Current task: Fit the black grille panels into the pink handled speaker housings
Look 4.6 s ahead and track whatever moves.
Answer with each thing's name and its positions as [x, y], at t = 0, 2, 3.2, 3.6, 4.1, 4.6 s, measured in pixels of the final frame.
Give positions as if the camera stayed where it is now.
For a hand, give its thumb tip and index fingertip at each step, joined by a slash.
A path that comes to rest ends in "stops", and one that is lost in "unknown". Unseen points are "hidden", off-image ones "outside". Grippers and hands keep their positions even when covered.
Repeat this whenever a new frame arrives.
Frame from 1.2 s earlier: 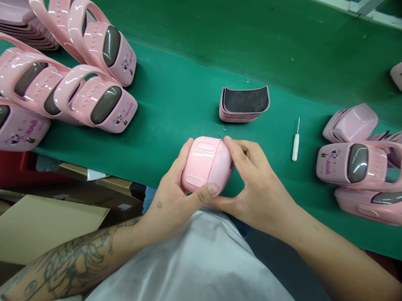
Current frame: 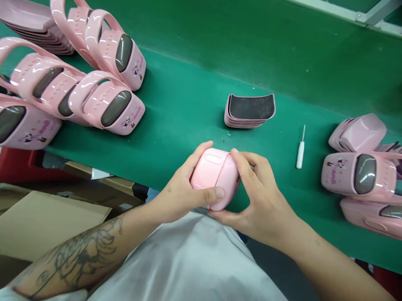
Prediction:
pink handled speaker housing: [215, 177] [208, 174] [191, 174] [195, 169] [202, 156] [179, 145]
left hand: [225, 191]/[209, 144] [224, 176]/[214, 153] [180, 168]/[183, 148] [162, 155]/[190, 145] [177, 142]/[186, 124] [149, 142]/[159, 118]
right hand: [214, 203]/[227, 152] [206, 208]/[219, 144] [208, 194]/[228, 142] [237, 177]/[235, 166] [234, 159]/[228, 163] [213, 163]/[206, 155]

